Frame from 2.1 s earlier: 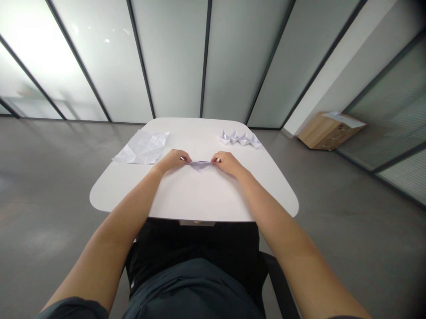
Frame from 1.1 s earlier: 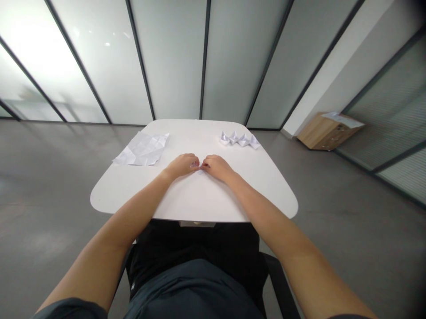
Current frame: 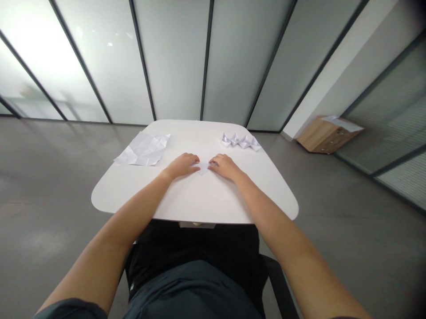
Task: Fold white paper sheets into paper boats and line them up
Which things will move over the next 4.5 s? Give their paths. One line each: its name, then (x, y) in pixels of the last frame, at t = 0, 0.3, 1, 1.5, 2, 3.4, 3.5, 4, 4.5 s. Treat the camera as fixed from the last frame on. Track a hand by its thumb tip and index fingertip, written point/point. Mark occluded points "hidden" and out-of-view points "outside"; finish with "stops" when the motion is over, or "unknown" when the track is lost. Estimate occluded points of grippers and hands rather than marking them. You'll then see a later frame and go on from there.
folded white paper boat: (204, 167) (203, 166) (200, 154) (202, 156) (202, 157) (203, 156) (203, 157) (203, 165) (202, 165)
left hand: (199, 169)/(199, 163) (198, 166)/(201, 159) (198, 156)/(196, 155) (202, 163)/(202, 148) (203, 164)/(203, 148) (201, 157)/(199, 152) (201, 159)/(199, 151) (200, 167)/(200, 161) (199, 167)/(198, 165)
right hand: (209, 167)/(209, 164) (209, 163)/(208, 161) (207, 157)/(204, 152) (203, 160)/(200, 152) (203, 159)/(202, 152) (211, 157)/(206, 156) (209, 156)/(205, 155) (209, 162)/(203, 161) (208, 166)/(203, 166)

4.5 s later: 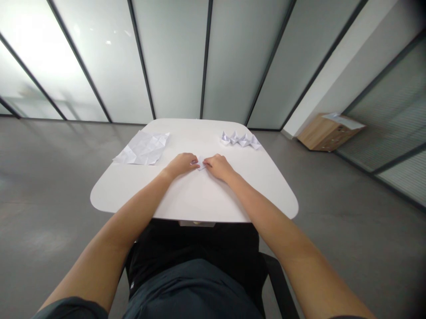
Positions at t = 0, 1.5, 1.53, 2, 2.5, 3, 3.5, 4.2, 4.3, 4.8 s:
left hand: (199, 166)/(197, 164) (195, 162)/(200, 159) (195, 162)/(199, 160) (198, 162)/(199, 163) (193, 163)/(198, 162) (192, 163)/(195, 163) (195, 164)/(196, 162) (196, 157)/(198, 153) (196, 155)/(198, 154) (194, 163)/(196, 162)
right hand: (207, 164)/(202, 165) (206, 162)/(201, 160) (206, 162)/(202, 161) (206, 163)/(201, 162) (210, 163)/(204, 162) (210, 164)/(206, 164) (207, 165)/(207, 164) (209, 160)/(207, 159) (209, 158)/(208, 157) (208, 163)/(207, 163)

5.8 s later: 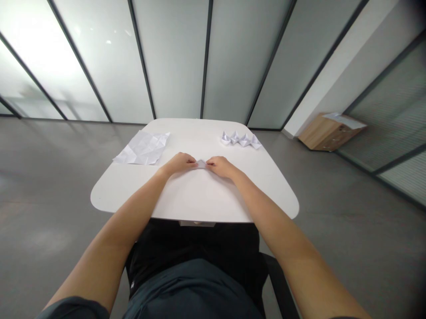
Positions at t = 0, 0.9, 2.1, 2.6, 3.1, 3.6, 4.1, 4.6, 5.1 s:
folded white paper boat: (201, 164) (201, 162) (201, 163) (202, 163) (201, 162) (202, 160) (200, 163) (201, 159) (199, 155)
left hand: (197, 165)/(193, 168) (196, 162)/(198, 157) (197, 162)/(199, 160) (198, 162)/(200, 164) (202, 165)/(202, 161) (197, 159)/(202, 155) (196, 160)/(199, 160) (199, 155)/(195, 154) (199, 153)/(195, 150)
right hand: (206, 166)/(205, 168) (206, 163)/(203, 156) (205, 162)/(201, 161) (204, 163)/(201, 162) (203, 166)/(202, 161) (205, 162)/(205, 154) (204, 162)/(202, 162) (205, 157)/(198, 156) (203, 154)/(202, 151)

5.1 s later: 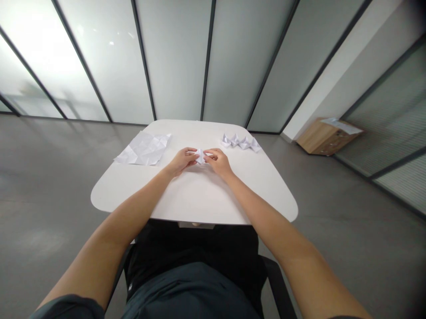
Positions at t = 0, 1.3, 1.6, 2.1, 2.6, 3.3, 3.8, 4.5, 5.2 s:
left hand: (201, 155)/(197, 152) (204, 165)/(202, 154) (204, 165)/(203, 157) (203, 156)/(202, 158) (196, 151)/(195, 151) (192, 160)/(192, 159) (200, 167)/(195, 160) (201, 164)/(199, 159) (197, 165)/(198, 156)
right hand: (204, 156)/(203, 153) (205, 156)/(204, 156) (206, 156)/(206, 157) (204, 157)/(202, 155) (209, 156)/(209, 154) (210, 162)/(210, 160) (206, 162)/(211, 161) (203, 164)/(203, 161) (213, 163)/(210, 159)

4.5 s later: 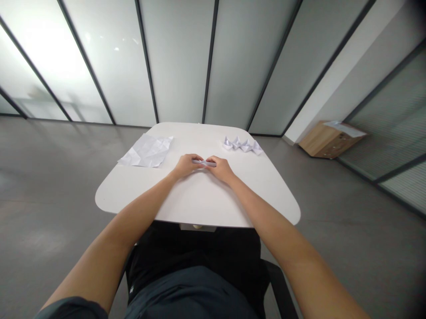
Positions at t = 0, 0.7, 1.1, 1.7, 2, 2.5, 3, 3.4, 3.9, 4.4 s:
folded white paper boat: (204, 163) (204, 163) (205, 164) (219, 157) (249, 155) stops
creased white paper sheet: (148, 152) (148, 152) (148, 152) (148, 152) (148, 152) (148, 152) (148, 151) (178, 158) (200, 166) (201, 167)
left hand: (204, 166)/(202, 162) (200, 167)/(200, 158) (195, 166)/(194, 164) (192, 162)/(193, 158) (191, 162)/(193, 161) (190, 162)/(192, 161) (166, 155)/(164, 152) (193, 165)/(191, 164) (207, 175)/(209, 174) (186, 166)/(187, 162)
right hand: (206, 167)/(205, 163) (215, 165)/(212, 162) (215, 165)/(213, 164) (230, 158)/(227, 157) (259, 157)/(256, 155) (268, 157)/(265, 151) (229, 161)/(225, 160) (225, 162)/(221, 161) (212, 170)/(210, 162) (214, 171)/(212, 162)

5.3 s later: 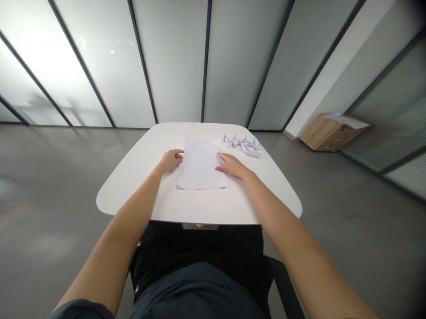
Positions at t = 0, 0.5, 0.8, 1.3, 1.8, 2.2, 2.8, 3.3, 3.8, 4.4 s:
creased white paper sheet: (202, 164) (202, 162) (202, 165) (201, 173) (203, 173) (204, 171) (203, 170) stops
left hand: (181, 161)/(184, 152) (184, 160)/(182, 158) (183, 162)/(182, 161) (179, 163)/(184, 165) (191, 163)/(194, 163) (199, 172)/(196, 161) (197, 170)/(194, 157) (189, 164)/(188, 147) (189, 165)/(194, 153) (197, 164)/(196, 166)
right hand: (216, 169)/(216, 154) (221, 165)/(221, 157) (221, 165)/(220, 164) (225, 164)/(218, 164) (216, 164)/(214, 163) (213, 174)/(211, 163) (211, 178)/(210, 162) (210, 172)/(211, 161) stops

